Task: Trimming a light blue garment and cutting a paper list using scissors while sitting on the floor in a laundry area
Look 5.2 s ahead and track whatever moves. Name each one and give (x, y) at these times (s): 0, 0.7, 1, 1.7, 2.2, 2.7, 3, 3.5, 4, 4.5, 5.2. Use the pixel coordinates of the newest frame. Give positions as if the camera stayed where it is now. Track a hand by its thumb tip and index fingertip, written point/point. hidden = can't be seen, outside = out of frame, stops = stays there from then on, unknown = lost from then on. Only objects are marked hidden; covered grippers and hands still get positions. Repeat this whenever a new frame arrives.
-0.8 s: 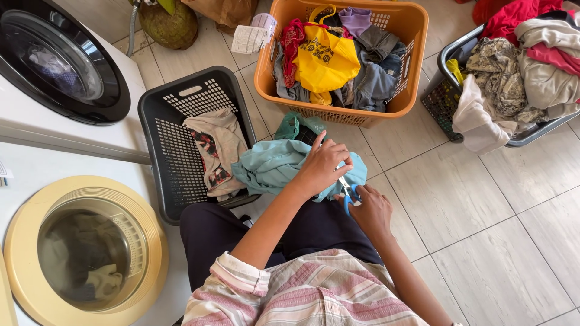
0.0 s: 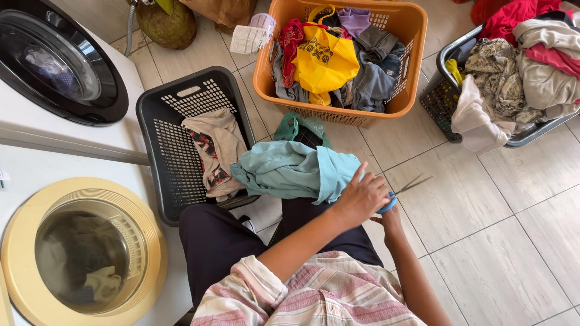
light blue garment: (295, 169) (303, 173) (298, 169) (308, 180) (307, 148) (304, 175) (301, 176) (305, 179) (290, 184) (295, 185) (297, 186)
blue-handled scissors: (395, 195) (412, 190) (405, 179) (385, 160) (375, 148) (389, 147) (391, 158) (401, 166) (397, 168) (399, 170) (418, 184)
left hand: (387, 198)/(380, 194) (319, 172)/(316, 165) (315, 177)/(321, 176) (312, 195)/(309, 178) (263, 155)/(266, 147) (326, 220)/(317, 211) (317, 186)/(316, 191) (312, 195)/(297, 192) (334, 175)/(328, 176) (376, 178)/(374, 160) (371, 172)/(368, 173)
right hand: (380, 193)/(374, 197) (395, 183)/(395, 187) (390, 170)/(379, 175) (357, 162)/(364, 158) (347, 150)/(350, 135) (363, 154)/(366, 143) (365, 158)/(367, 151) (377, 165)/(378, 162) (372, 169)/(371, 163) (370, 171)/(376, 162) (383, 178)/(394, 169)

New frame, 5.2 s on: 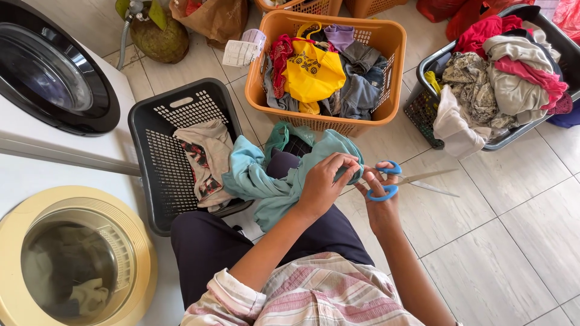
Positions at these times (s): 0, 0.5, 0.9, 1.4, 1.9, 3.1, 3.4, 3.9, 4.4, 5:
blue-handled scissors: (402, 180) (400, 178) (399, 180) (406, 183) (364, 229) (352, 198) (352, 198) (373, 195) (414, 191) (406, 183)
left hand: (358, 168)/(355, 169) (356, 177)/(356, 166) (352, 172)/(352, 172) (347, 173)/(348, 172) (347, 180)/(346, 176) (344, 180)/(343, 178) (344, 180)/(342, 178) (353, 184)/(348, 185) (356, 180)/(359, 168) (359, 176)/(358, 174)
right hand: (370, 175)/(380, 166) (364, 172)/(381, 163) (363, 173)/(380, 165) (369, 175)/(385, 166) (353, 245)/(350, 243) (343, 211)/(349, 226) (343, 210)/(351, 226) (355, 206)/(352, 214) (393, 187)/(382, 186) (378, 174)/(380, 166)

